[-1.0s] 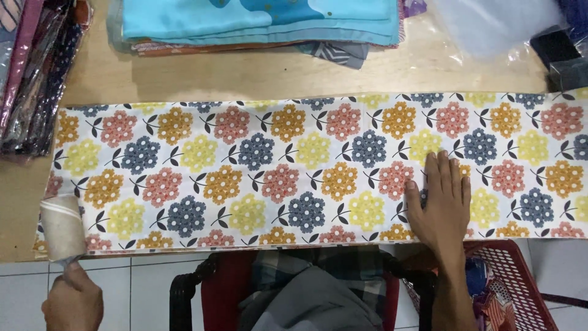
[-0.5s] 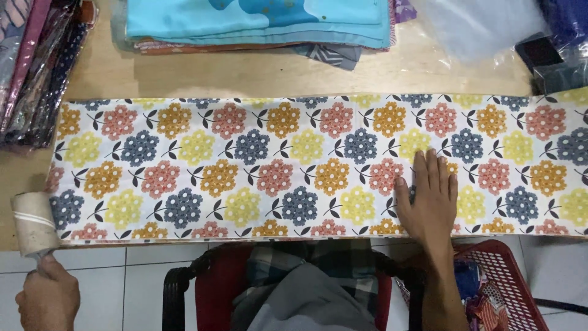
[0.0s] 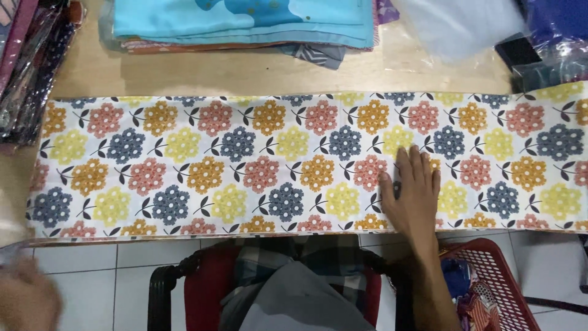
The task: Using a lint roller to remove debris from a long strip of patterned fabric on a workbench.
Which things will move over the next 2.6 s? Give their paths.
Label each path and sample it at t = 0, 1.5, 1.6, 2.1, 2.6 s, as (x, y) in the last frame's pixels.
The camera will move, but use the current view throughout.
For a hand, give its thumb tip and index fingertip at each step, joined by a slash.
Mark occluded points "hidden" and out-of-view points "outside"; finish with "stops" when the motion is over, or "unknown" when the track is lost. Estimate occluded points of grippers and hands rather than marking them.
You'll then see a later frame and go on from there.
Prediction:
lint roller: hidden (257, 167) (236, 162) (127, 155) (43, 166)
left hand: (40, 252)/(42, 263) (257, 204)/(239, 209) (239, 199)/(224, 210) (134, 188)/(122, 209) (53, 201)/(37, 218)

